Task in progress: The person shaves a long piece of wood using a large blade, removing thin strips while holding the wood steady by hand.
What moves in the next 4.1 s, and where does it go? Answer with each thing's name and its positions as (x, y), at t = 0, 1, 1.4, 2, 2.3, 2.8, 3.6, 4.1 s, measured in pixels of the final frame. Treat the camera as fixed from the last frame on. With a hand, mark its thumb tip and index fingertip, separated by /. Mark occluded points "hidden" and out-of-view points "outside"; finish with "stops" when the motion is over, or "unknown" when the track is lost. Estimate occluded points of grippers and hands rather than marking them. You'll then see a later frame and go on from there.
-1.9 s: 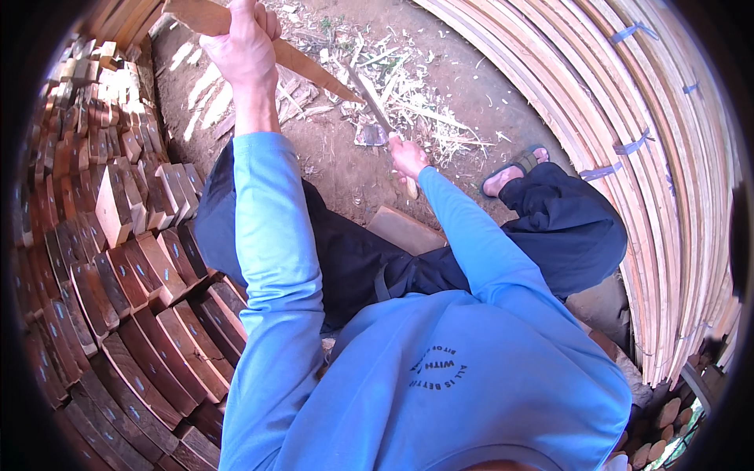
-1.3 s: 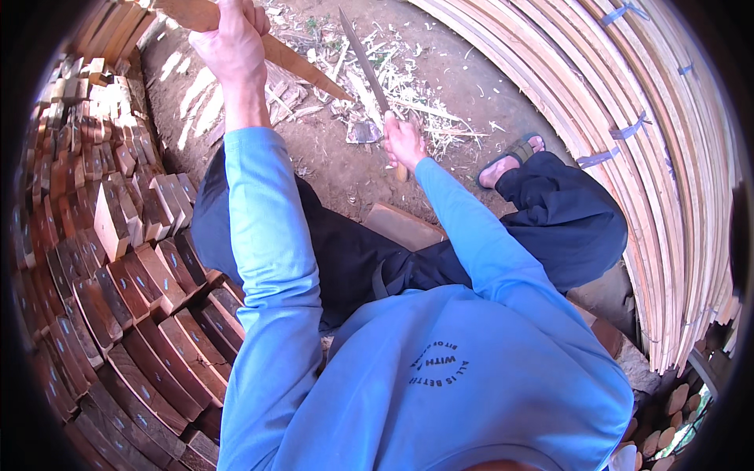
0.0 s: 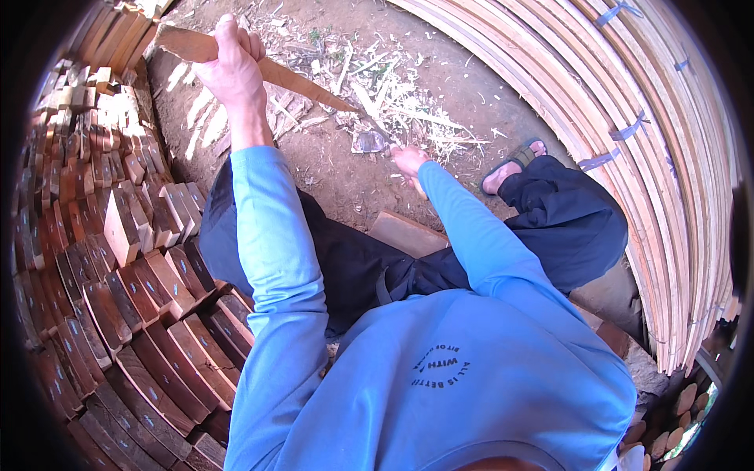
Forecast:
long wooden plank: (271, 71) (279, 67) (284, 68) (288, 67) (279, 73) stops
left hand: (230, 17)/(232, 49) (235, 15)/(247, 42) (241, 18)/(251, 44) (246, 15)/(255, 44) (238, 22)/(247, 50) (232, 26)/(239, 56) stops
right hand: (391, 149)/(403, 166) (383, 138)/(392, 163) (375, 140)/(386, 163) (378, 144)/(390, 161) (394, 147)/(401, 165) (382, 150)/(390, 173) (387, 135)/(391, 157) (384, 139)/(388, 164)

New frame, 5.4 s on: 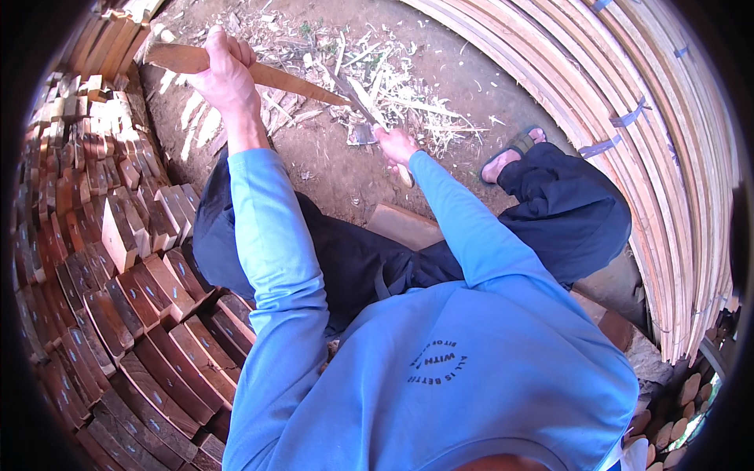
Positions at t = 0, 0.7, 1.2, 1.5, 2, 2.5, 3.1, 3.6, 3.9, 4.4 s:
left hand: (217, 29)/(222, 60) (214, 30)/(220, 63) (205, 38)/(209, 71) (202, 40)/(206, 74) (208, 35)/(213, 66) (209, 36)/(215, 66) (214, 32)/(222, 64) (220, 32)/(222, 63) stops

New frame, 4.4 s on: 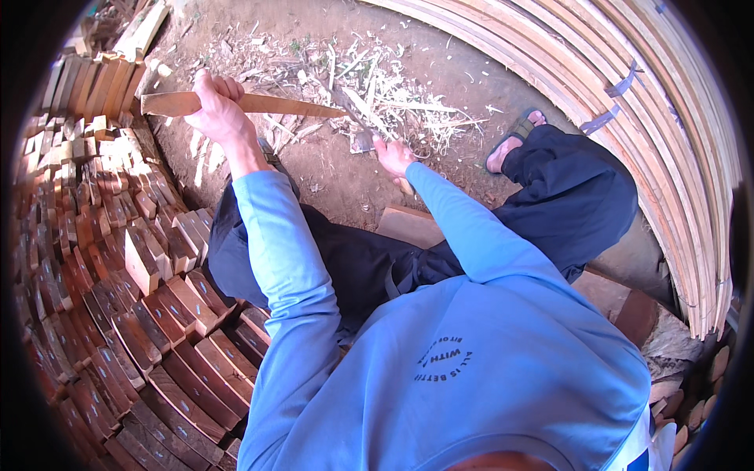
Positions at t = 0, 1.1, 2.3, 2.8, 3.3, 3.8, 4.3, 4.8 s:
machete with wooden handle: (364, 127) (369, 124) (354, 117) (371, 120) (370, 111) (368, 114) (370, 139) (367, 135)
right hand: (373, 137)/(384, 158) (379, 129)/(387, 150) (364, 126)/(380, 150) (378, 127)/(388, 150) (382, 124)/(388, 150) (377, 129)/(385, 153) (375, 142)/(387, 164) (376, 140)/(387, 162)

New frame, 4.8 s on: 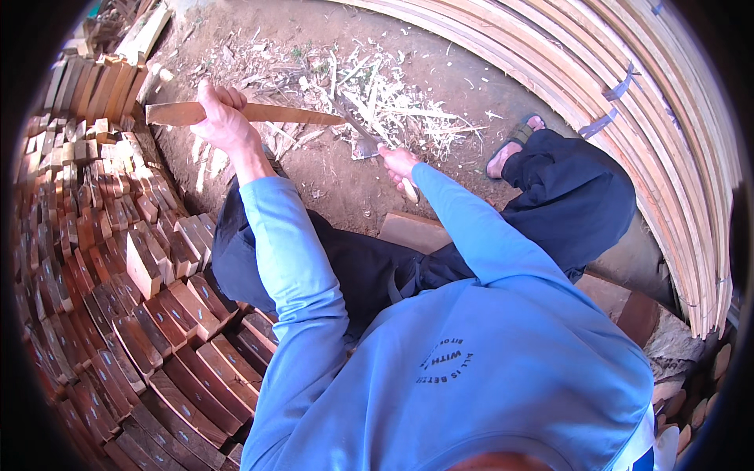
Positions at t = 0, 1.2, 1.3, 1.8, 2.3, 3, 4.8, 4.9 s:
machete with wooden handle: (369, 139) (375, 105) (374, 132) (374, 127) (365, 125) (370, 130) (365, 127) (367, 138)
right hand: (378, 144)/(389, 166) (386, 125)/(387, 150) (384, 142)/(392, 165) (383, 135)/(392, 159) (377, 138)/(385, 164) (378, 139)/(389, 165) (376, 141)/(381, 168) (376, 142)/(383, 168)

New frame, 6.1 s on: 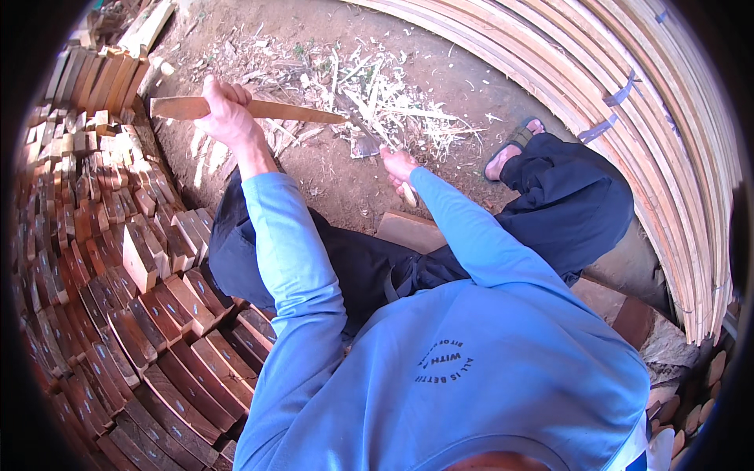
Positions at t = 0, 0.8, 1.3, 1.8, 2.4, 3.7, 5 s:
machete with wooden handle: (371, 135) (367, 142) (373, 139) (370, 115) (372, 137) (371, 117) (369, 119)

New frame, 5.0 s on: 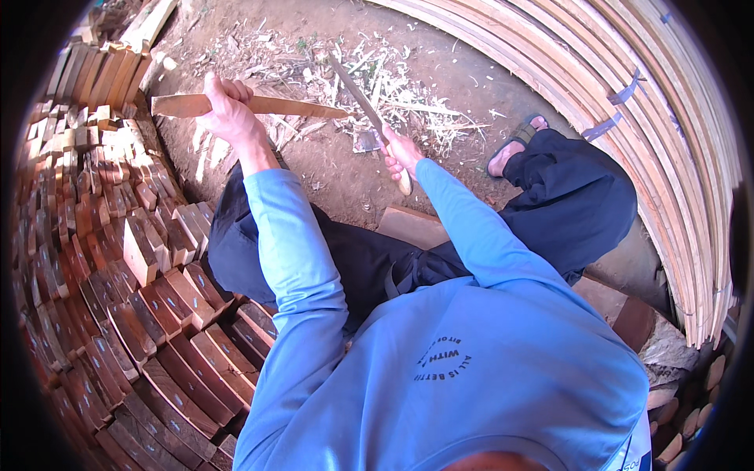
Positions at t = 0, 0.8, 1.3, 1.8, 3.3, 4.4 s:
machete with wooden handle: (371, 113) (377, 107) (377, 124) (375, 137) (371, 130) (371, 112)

